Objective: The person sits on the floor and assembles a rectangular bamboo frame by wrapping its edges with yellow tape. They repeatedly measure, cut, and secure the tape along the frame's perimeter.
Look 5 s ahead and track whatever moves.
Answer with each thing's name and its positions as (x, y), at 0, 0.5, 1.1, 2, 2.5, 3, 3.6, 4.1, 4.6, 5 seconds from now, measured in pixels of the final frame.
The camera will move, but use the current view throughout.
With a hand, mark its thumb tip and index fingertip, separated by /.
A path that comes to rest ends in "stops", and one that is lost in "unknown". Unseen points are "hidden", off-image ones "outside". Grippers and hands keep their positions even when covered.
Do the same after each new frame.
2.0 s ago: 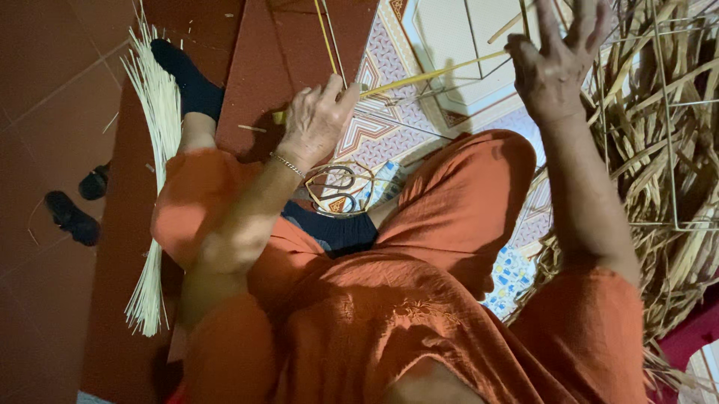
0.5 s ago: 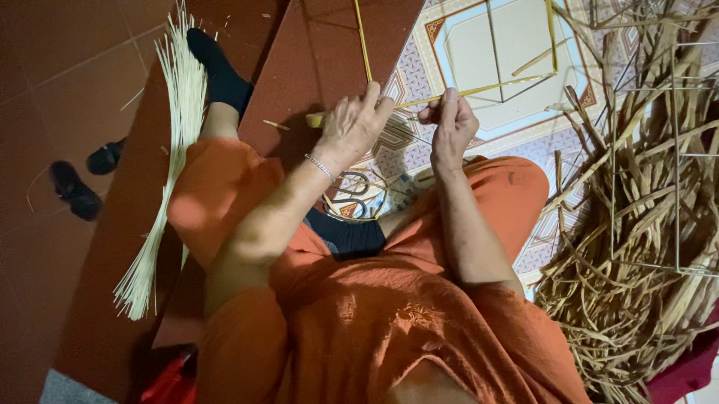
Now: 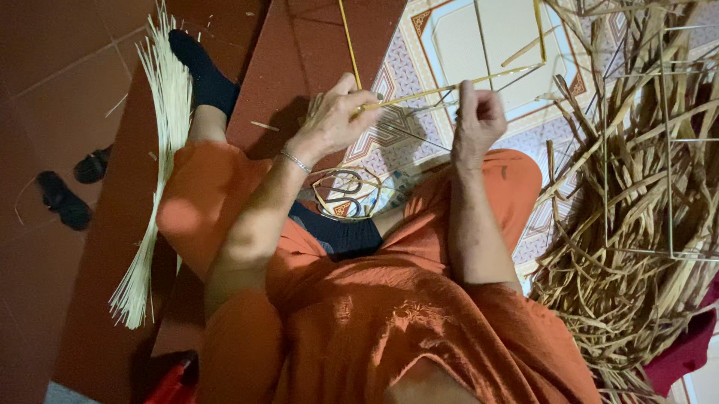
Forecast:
roll of yellow tape: hidden hidden hidden (349, 120) (338, 137) (349, 135) (358, 67) (410, 73) (309, 64) (302, 64)
rectangular box frame of thin rods: (447, 54) (442, 62) (440, 61) (441, 54) (437, 49) (438, 40) (401, 30) (434, 39) (439, 39) (445, 38)
left hand: (376, 110)/(374, 104) (372, 106)/(369, 104) (371, 108)/(368, 105) (351, 127)/(335, 71) (321, 135)/(332, 141) (342, 119)/(341, 136) (317, 54)/(349, 64) (404, 53)/(407, 66) (349, 62)/(333, 62) (355, 62)/(319, 58)
right hand: (469, 83)/(468, 100) (469, 80)/(462, 88) (501, 61)/(491, 63) (362, 101)/(361, 91) (364, 96)/(369, 96) (356, 90)/(366, 91) (480, 1)/(475, 17) (502, 56)/(503, 63) (505, 56)/(505, 61) (509, 55)/(510, 62)

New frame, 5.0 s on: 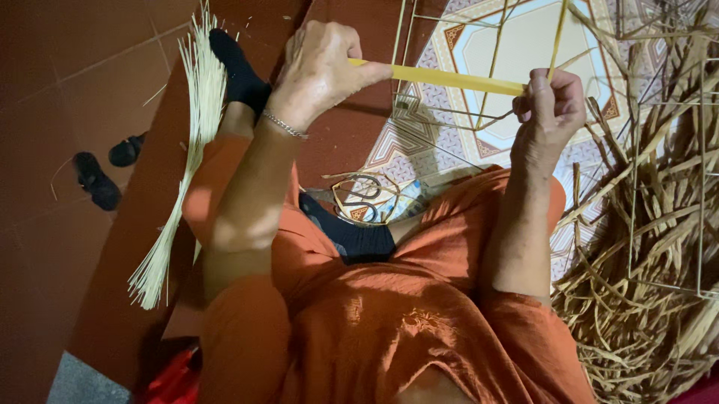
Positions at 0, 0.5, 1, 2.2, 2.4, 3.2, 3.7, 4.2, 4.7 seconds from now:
roll of yellow tape: (335, 70) (332, 76) (332, 72) (395, 118) (406, 116) (429, 109) (455, 125) (452, 149) (446, 115)
rectangular box frame of thin rods: (477, 54) (477, 60) (475, 61) (426, 25) (428, 5) outside outside (423, 30) (412, 28)
left hand: (386, 71)/(351, 65) (384, 73)/(393, 68) (391, 70)/(390, 74) (470, 115)/(457, 115) (485, 120)/(464, 119) (502, 95)/(501, 93) (440, 133)/(454, 94) (441, 193)/(438, 172) (454, 158)/(442, 141)
right hand: (542, 74)/(542, 81) (541, 79)/(558, 79) (506, 86)/(526, 80) (538, 39)/(522, 33) (555, 29)/(544, 27) (528, 74)/(512, 72) (519, 75)/(505, 84) (516, 73)/(509, 80) (549, 72)/(534, 76)

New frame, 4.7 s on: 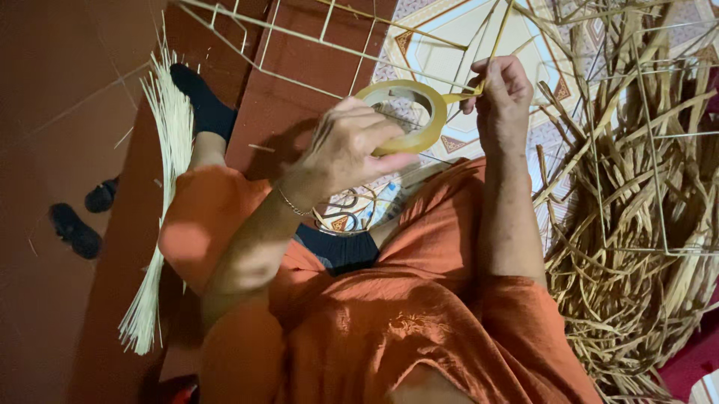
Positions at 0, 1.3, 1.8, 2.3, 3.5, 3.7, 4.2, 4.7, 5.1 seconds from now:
roll of yellow tape: (402, 117) (276, 87) (227, 77) (234, 83) (197, 105) (196, 103) (199, 106) (213, 129) (227, 135)
rectangular box frame of thin rods: (359, 39) (426, 58) (431, 50) (432, 49) (422, 52) (425, 53) (427, 55) (418, 50) (417, 51)
left hand: (416, 156)/(402, 142) (256, 68)/(258, 78) (264, 65)/(228, 62) (255, 68)/(226, 73) (280, 99)/(265, 103) (279, 100)/(265, 102) (277, 103)/(264, 101) (289, 118)/(288, 109) (295, 121)/(285, 117)
right hand: (494, 64)/(481, 69) (597, 52)/(587, 60) (610, 52)/(593, 59) (608, 53)/(594, 61) (559, 20)/(557, 16) (460, 54)/(459, 49) (513, 28)/(510, 17) (560, 14)/outside (410, 79)/(409, 70)

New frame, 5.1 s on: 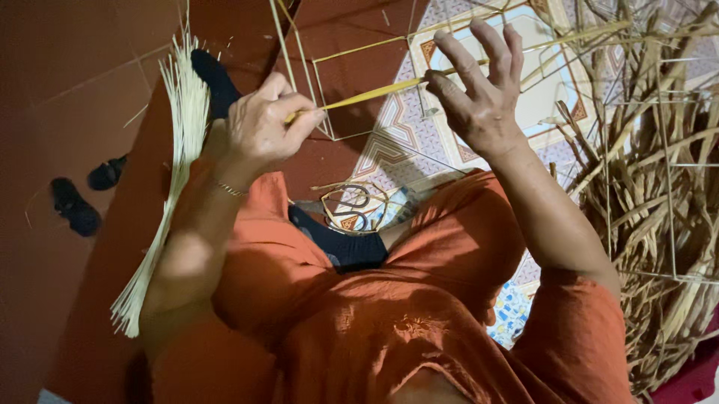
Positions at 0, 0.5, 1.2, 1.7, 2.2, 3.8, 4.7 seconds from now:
roll of yellow tape: (253, 123) (248, 127) (249, 130) (252, 135) (285, 135) outside (203, 64)
rectangular box frame of thin rods: (449, 58) (454, 54) (452, 53) (455, 51) (447, 49) (392, 43) (382, 33)
left hand: (321, 116)/(311, 111) (324, 111)/(316, 111) (324, 109)/(310, 112) (321, 111)/(313, 100) (285, 131)/(283, 119) outside (186, 14)/(193, 39)
right hand: (437, 86)/(438, 77) (419, 79)/(425, 78) (400, 80)/(407, 74) (472, 51)/(460, 54) (446, 71)/(438, 45) outside outside

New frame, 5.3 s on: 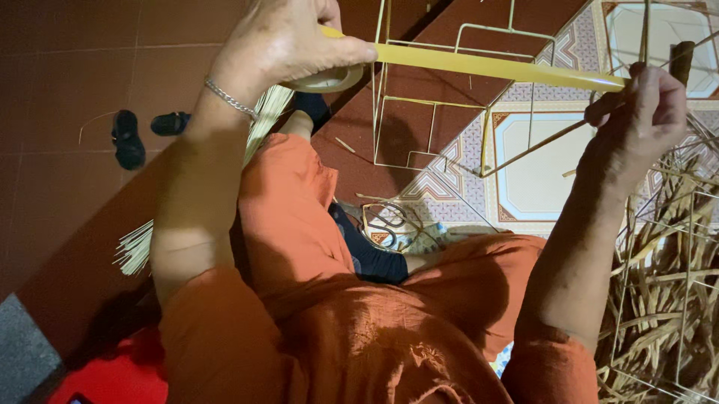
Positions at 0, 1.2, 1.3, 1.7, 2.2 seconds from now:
roll of yellow tape: (320, 62) (299, 67) (299, 72) (319, 71) (345, 69)
left hand: (367, 57)/(324, 48) (370, 55)/(367, 59) (372, 54)/(369, 61) (376, 60)/(390, 49) (398, 68)/(389, 62)
right hand: (649, 78)/(634, 86) (593, 76)/(606, 85) (602, 77)/(615, 85) (622, 81)/(646, 95) (534, 80)/(544, 64)

